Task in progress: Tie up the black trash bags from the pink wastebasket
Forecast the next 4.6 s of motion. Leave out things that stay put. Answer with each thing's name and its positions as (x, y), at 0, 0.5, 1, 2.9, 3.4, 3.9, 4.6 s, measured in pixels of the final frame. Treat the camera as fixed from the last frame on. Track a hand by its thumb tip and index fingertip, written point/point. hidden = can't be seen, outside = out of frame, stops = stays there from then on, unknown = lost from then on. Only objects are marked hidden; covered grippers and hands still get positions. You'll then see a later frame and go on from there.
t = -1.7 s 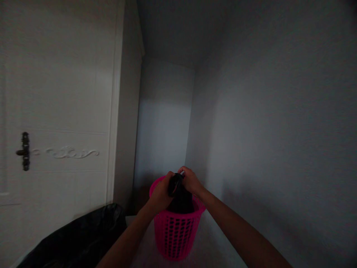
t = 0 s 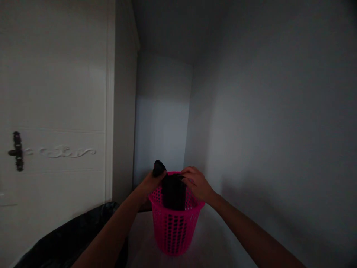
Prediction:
filled black trash bag: (173, 195) (172, 195) (177, 187) (208, 232) (205, 241) (215, 233) (215, 233)
open black trash bag: (70, 238) (70, 238) (70, 238) (70, 238) (85, 235) (104, 173) (170, 191)
left hand: (167, 171)/(166, 177) (161, 169)/(159, 175) (170, 210)/(162, 188) unknown
right hand: (183, 179)/(178, 181) (186, 185)/(181, 176) (184, 169)/(180, 166) (226, 232)/(216, 204) (224, 256)/(211, 220) (223, 218)/(219, 203) (194, 189)/(190, 179)

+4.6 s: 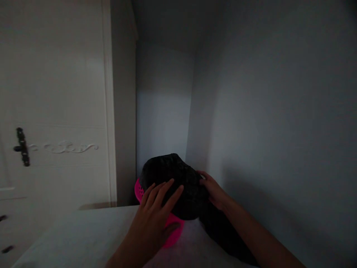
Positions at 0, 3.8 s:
open black trash bag: (174, 185) (171, 203)
left hand: (175, 219)/(183, 187) (133, 198)/(131, 190)
right hand: (197, 183)/(193, 172) (198, 169)/(195, 170)

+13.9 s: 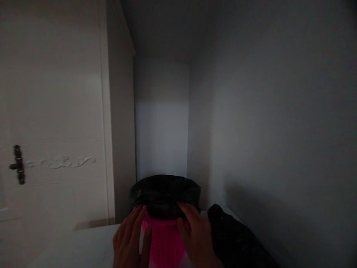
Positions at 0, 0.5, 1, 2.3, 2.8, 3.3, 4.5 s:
filled black trash bag: (237, 242) (237, 242) (237, 242) (235, 253) (240, 256) (242, 184) (169, 202)
open black trash bag: (165, 197) (166, 198) (166, 193) hidden (81, 253) (72, 258) (72, 258)
left hand: (145, 232)/(145, 210) (150, 199)/(151, 183) (147, 191)/(148, 191) unknown
right hand: (182, 218)/(176, 204) (183, 201)/(179, 191) (186, 185)/(186, 177) (225, 234)/(222, 211) (227, 233)/(221, 225) (255, 157)/(255, 155) (185, 178)/(184, 182)

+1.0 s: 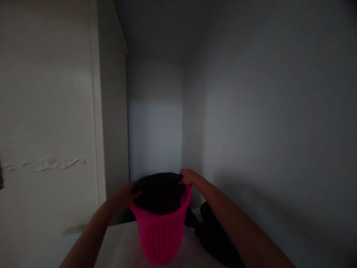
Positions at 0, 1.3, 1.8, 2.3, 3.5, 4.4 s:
filled black trash bag: (216, 238) (225, 244) (229, 247) (231, 180) (162, 198) (165, 203)
open black trash bag: (160, 191) hidden (73, 251) (64, 255) stops
right hand: (179, 183)/(180, 176) (216, 228)/(213, 207) (218, 227)/(213, 220) (242, 155)/(243, 152) (178, 176)/(177, 180) (182, 182)/(177, 183)

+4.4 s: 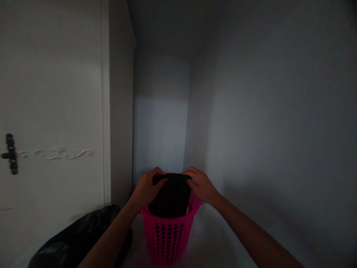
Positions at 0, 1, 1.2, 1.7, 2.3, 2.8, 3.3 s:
filled black trash bag: (171, 198) (176, 218) (175, 220) (172, 216) (175, 206) (170, 202) (170, 206)
left hand: (165, 179)/(163, 180) (132, 231)/(126, 229) (142, 244)/(140, 225) (123, 238)/(135, 230) (141, 190)/(142, 183) (147, 183)/(150, 184) (146, 196)/(146, 198)
right hand: (187, 179)/(181, 179) (225, 196)/(217, 195) (203, 258)/(198, 207) (218, 219)/(210, 211) (209, 187)/(201, 176) (190, 179)/(187, 180) (188, 200)/(185, 202)

